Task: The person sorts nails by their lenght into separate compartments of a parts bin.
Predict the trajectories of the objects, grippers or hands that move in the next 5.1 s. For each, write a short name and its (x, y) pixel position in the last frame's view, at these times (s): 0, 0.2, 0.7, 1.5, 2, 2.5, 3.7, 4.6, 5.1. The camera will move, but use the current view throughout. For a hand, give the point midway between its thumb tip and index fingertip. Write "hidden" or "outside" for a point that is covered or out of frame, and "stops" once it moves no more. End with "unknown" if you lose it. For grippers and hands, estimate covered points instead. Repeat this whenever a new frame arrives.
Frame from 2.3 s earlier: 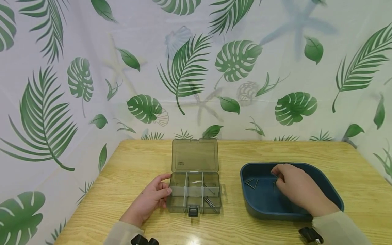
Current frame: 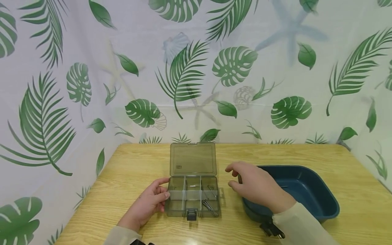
metal nail: (285, 187) (285, 187) (285, 187) (283, 193) (282, 196) (280, 197) hidden (220, 189) (197, 191)
right hand: (230, 173) (240, 175) (270, 184) (279, 188) (282, 190) (279, 190) (267, 185) (225, 182) (204, 185)

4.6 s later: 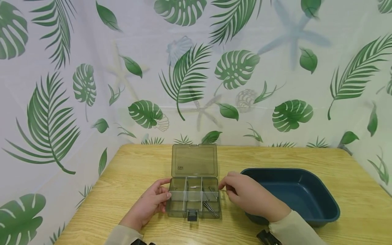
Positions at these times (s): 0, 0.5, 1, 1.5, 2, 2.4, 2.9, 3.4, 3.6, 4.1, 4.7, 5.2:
metal nail: (221, 190) (198, 192) (195, 200) (192, 208) stops
metal nail: (261, 193) (261, 193) (261, 193) (261, 193) (261, 193) (261, 193) (261, 193) (265, 198) (266, 200) hidden hidden (232, 187)
right hand: (227, 184) (205, 186) (203, 187) (217, 182) (238, 177) (255, 182) (258, 188) (262, 194) (264, 194) (263, 191) (248, 184) (235, 183)

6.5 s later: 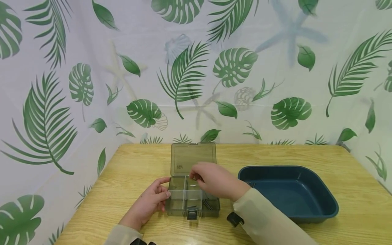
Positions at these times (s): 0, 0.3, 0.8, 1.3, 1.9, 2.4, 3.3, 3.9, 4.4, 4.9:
metal nail: hidden hidden hidden hidden hidden hidden (257, 189) (260, 195) (261, 195) (255, 181)
right hand: (199, 174) (195, 173) (196, 172) (212, 172) (244, 176) (253, 183) (259, 188) (261, 189) (261, 189) (254, 177)

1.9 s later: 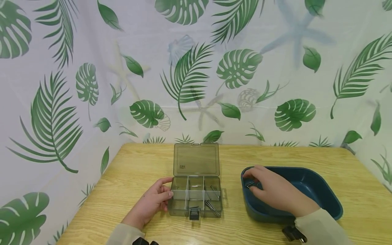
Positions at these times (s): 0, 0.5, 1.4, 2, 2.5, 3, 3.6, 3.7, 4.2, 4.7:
metal nail: hidden hidden (260, 191) (262, 197) (264, 197) (258, 183) (232, 180) (225, 182) (202, 181) (197, 198)
right hand: (247, 178) (256, 185) (262, 190) (264, 191) (264, 191) (257, 179) (236, 177) (230, 178) (208, 176) (205, 178)

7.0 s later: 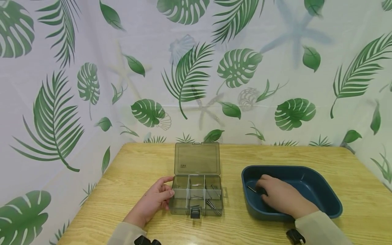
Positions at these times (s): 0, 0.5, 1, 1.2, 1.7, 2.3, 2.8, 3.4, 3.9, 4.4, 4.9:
metal nail: (258, 189) (256, 185) (254, 182) (254, 180) (233, 186) (200, 190) (198, 194) (195, 200) stops
right hand: (258, 188) (263, 190) (260, 180) (254, 176) (233, 181) (205, 185) (196, 186) (214, 180) (237, 177) (250, 178) (251, 185)

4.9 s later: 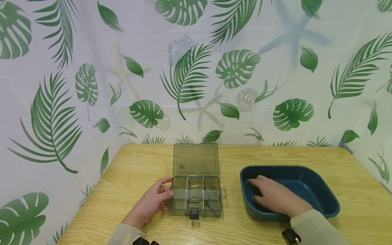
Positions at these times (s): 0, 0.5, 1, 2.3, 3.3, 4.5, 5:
metal nail: (250, 189) (253, 193) (255, 196) hidden (236, 185) (178, 194) hidden
right hand: (250, 185) (253, 189) (256, 189) (258, 191) (238, 179) (186, 188) (190, 185)

